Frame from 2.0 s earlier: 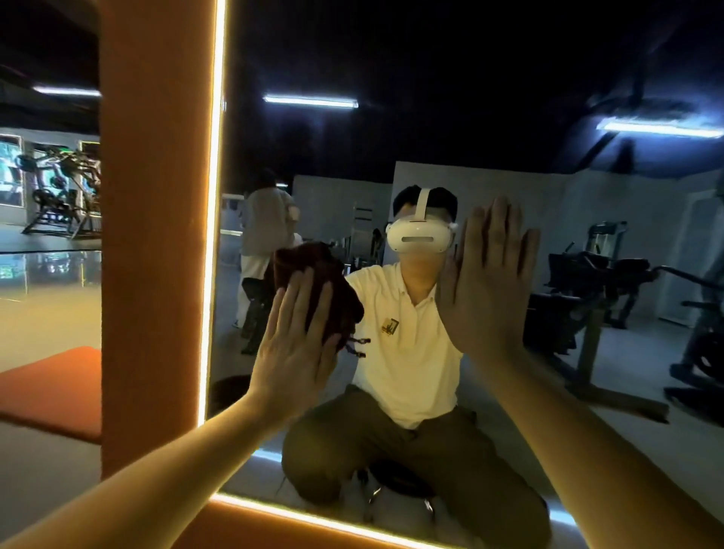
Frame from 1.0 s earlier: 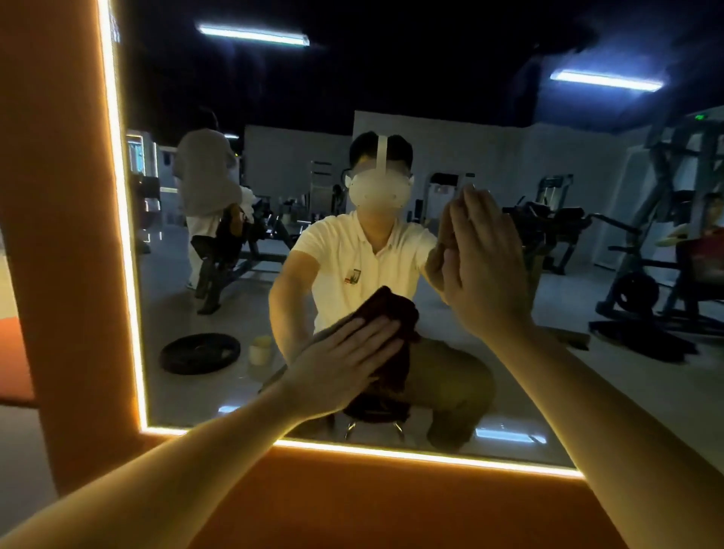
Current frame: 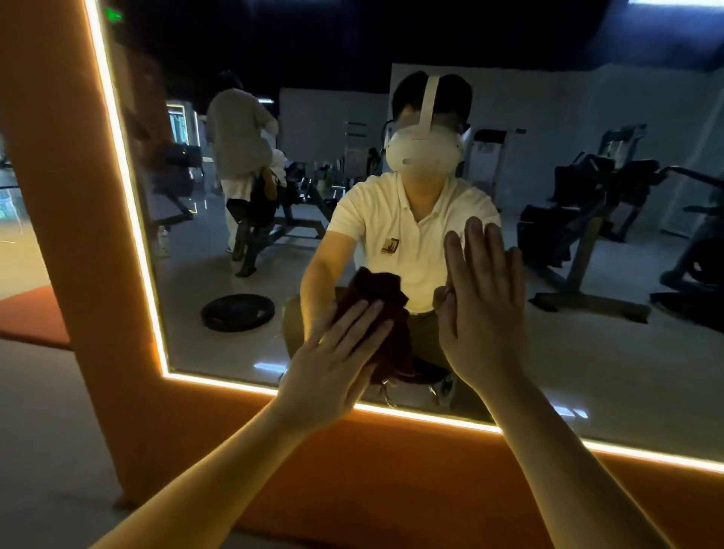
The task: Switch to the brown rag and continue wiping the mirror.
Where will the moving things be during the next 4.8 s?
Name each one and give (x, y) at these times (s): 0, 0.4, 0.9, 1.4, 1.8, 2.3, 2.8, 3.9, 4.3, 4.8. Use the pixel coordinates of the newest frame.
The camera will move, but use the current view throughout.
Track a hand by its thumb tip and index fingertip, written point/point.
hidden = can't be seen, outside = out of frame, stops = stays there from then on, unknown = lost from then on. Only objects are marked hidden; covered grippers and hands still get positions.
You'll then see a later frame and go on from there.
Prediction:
dark reddish-brown rag: (371, 325) (273, 268) (328, 213) (513, 1) outside outside outside outside outside outside
left hand: (372, 359)/(379, 314) (309, 292)/(275, 249) (339, 236)/(341, 184) (521, 47)/outside outside outside outside outside outside outside
right hand: (450, 286)/(461, 233) (444, 286)/(461, 233) (464, 208)/(467, 150) (572, 28)/outside outside outside outside outside outside outside

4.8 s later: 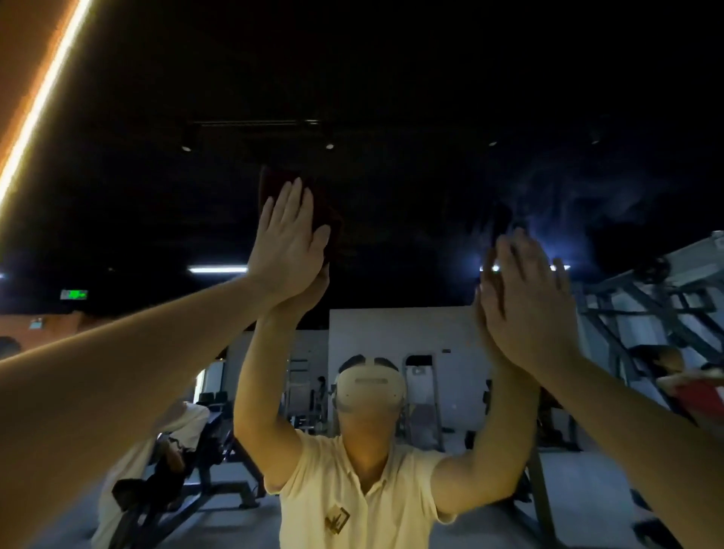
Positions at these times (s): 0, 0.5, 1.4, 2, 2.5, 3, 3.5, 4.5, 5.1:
dark reddish-brown rag: (301, 217) (486, 233) (399, 280) (448, 300) (418, 325) (318, 238) (305, 295) (410, 244) (482, 316)
left hand: (322, 222)/(303, 186) (511, 266)/(503, 225) (408, 300)/(396, 256) (453, 334)/(451, 287) (438, 323)/(421, 321) (308, 206)/(286, 197) (308, 271)/(301, 262) (416, 218)/(402, 212) (493, 304)/(481, 280)
right hand: (489, 278)/(509, 240) (519, 271)/(538, 232) (531, 271)/(540, 235) (530, 278)/(542, 240) (531, 284)/(544, 247) (518, 297)/(535, 259) (488, 316)/(511, 275) (537, 304)/(536, 269) (548, 309)/(547, 270)

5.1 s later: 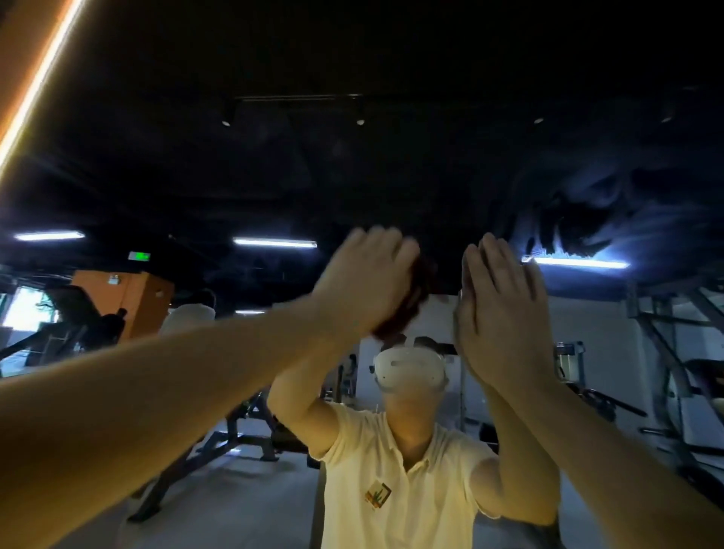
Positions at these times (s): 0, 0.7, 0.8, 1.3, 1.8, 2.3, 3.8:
dark reddish-brown rag: (402, 290) (346, 328) (297, 255) (485, 374) (250, 390) (463, 496) outside
left hand: (411, 278)/(408, 253) (355, 327)/(355, 301) (308, 235)/(298, 224) (494, 377)/(483, 358) (246, 367)/(231, 356) (477, 504)/(470, 463) outside
right hand: (469, 287)/(480, 247) (466, 299)/(480, 257) (463, 301)/(480, 259) (524, 407)/(543, 355) (485, 413)/(519, 365) (522, 511)/(535, 444) outside

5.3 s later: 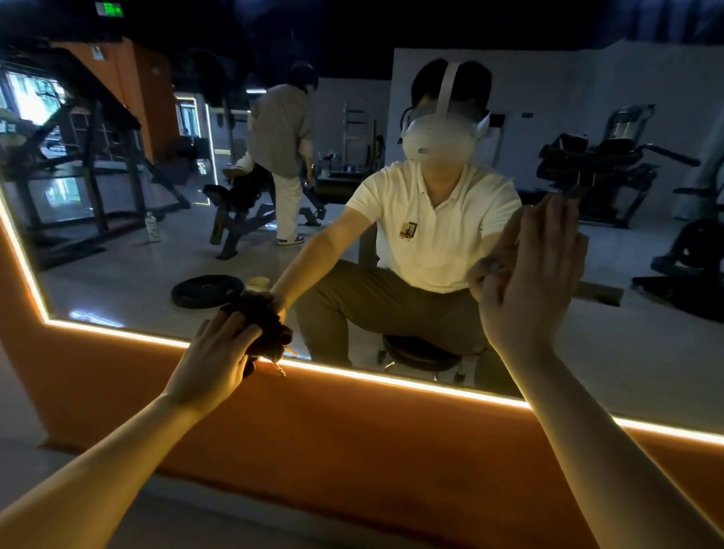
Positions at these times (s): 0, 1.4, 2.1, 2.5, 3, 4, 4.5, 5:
dark reddish-brown rag: (256, 328) (466, 291) (618, 275) (538, 126) (580, 183) outside outside outside
left hand: (240, 360)/(257, 331) (444, 317)/(471, 284) (608, 297)/(638, 271) (532, 122)/(535, 90) (562, 201)/(610, 160) outside outside outside
right hand: (502, 258)/(538, 210) (652, 264)/(688, 204) (711, 270)/outside (705, 166)/outside outside outside outside outside

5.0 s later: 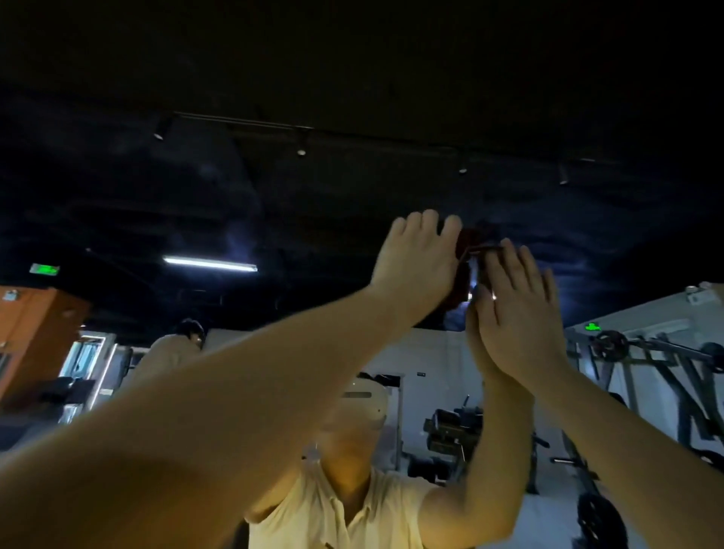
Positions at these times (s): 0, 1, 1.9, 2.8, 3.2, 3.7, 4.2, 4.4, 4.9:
dark reddish-brown rag: (450, 266) (352, 232) (495, 222) (514, 312) (417, 273) (271, 225) (297, 266) (245, 249) (595, 393)
left hand: (453, 254)/(448, 231) (352, 220)/(344, 209) (512, 244)/(509, 219) (501, 342)/(544, 304) (432, 311)/(442, 263) (282, 246)/(276, 214) (290, 314)/(306, 262) (269, 271)/(262, 240) (611, 432)/(617, 381)
right hand: (484, 286)/(494, 253) (556, 280)/(566, 245) (587, 296)/(601, 259) (585, 305)/(600, 272) (558, 314)/(583, 281) (544, 326)/(572, 294) (542, 324)/(564, 296) (542, 327)/(566, 294) (643, 435)/(629, 371)

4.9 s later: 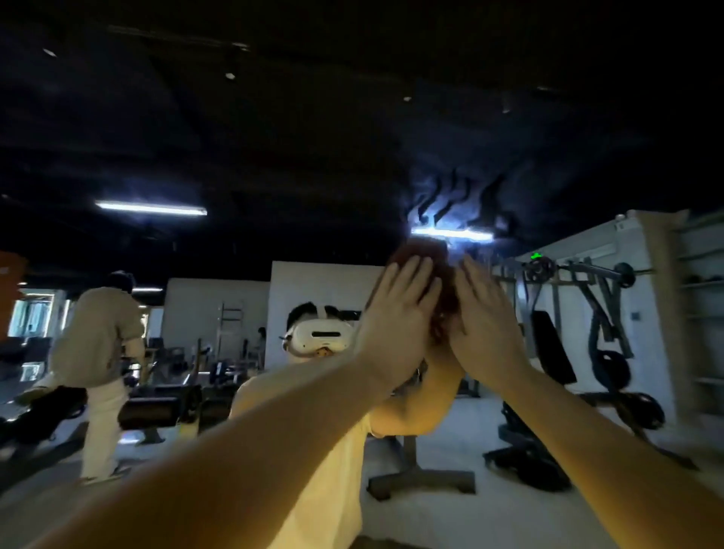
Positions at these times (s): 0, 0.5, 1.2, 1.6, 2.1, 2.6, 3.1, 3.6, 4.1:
dark reddish-brown rag: (421, 285) (265, 254) (326, 325) (359, 365) (296, 420) (401, 475) outside outside outside
left hand: (427, 313)/(439, 275) (271, 287)/(266, 244) (312, 373)/(327, 328) (366, 410)/(371, 360) (295, 473)/(303, 422) (410, 522)/(416, 465) outside/(294, 527) outside outside
right hand: (453, 314)/(456, 269) (439, 316)/(458, 275) (450, 350)/(455, 301) (445, 401)/(453, 354) (454, 445)/(461, 393) (473, 511)/(464, 453) (457, 507)/(463, 450) (468, 523)/(463, 459) (472, 541)/(461, 477)

